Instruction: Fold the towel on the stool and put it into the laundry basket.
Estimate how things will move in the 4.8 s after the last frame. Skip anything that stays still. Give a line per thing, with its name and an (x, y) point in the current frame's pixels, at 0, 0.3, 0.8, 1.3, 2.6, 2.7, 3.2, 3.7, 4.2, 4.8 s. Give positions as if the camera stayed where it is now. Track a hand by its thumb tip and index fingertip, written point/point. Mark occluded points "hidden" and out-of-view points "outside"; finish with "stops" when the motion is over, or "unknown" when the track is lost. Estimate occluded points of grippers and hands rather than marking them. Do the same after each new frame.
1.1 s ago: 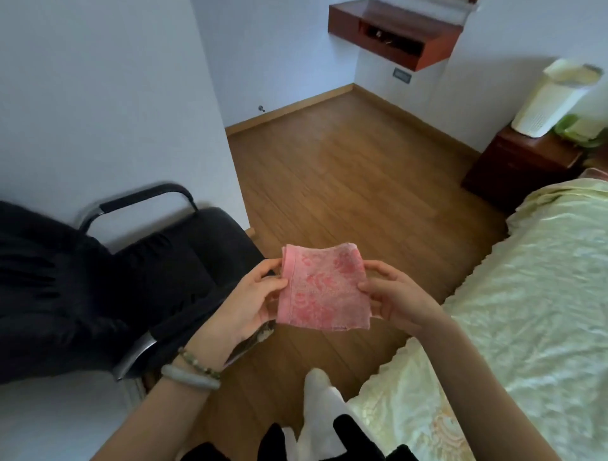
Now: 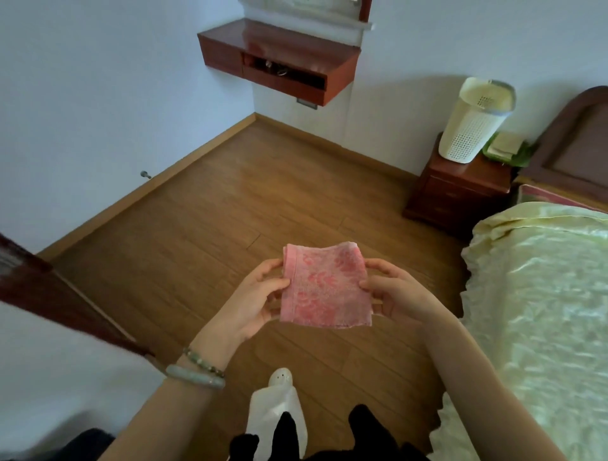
folded pink floral towel: (326, 285) (315, 201) (346, 131) (373, 80) (467, 49) (473, 51) (489, 65) (485, 93) (467, 127) (459, 145)
left hand: (290, 280)/(296, 261) (287, 192)/(295, 179) (324, 123)/(332, 113) (358, 71)/(364, 65) (460, 43)/(467, 40) (467, 45)/(474, 42) (486, 60)/(494, 59) (487, 87)/(493, 88) (473, 119)/(476, 122) (462, 140)/(463, 141)
right hand: (357, 284)/(351, 264) (342, 204)/(340, 193) (366, 134)/(365, 128) (390, 84)/(388, 81) (476, 52)/(480, 51) (482, 54)/(486, 53) (493, 69)/(499, 70) (484, 98)/(489, 102) (464, 136)/(469, 137) (457, 149)/(460, 152)

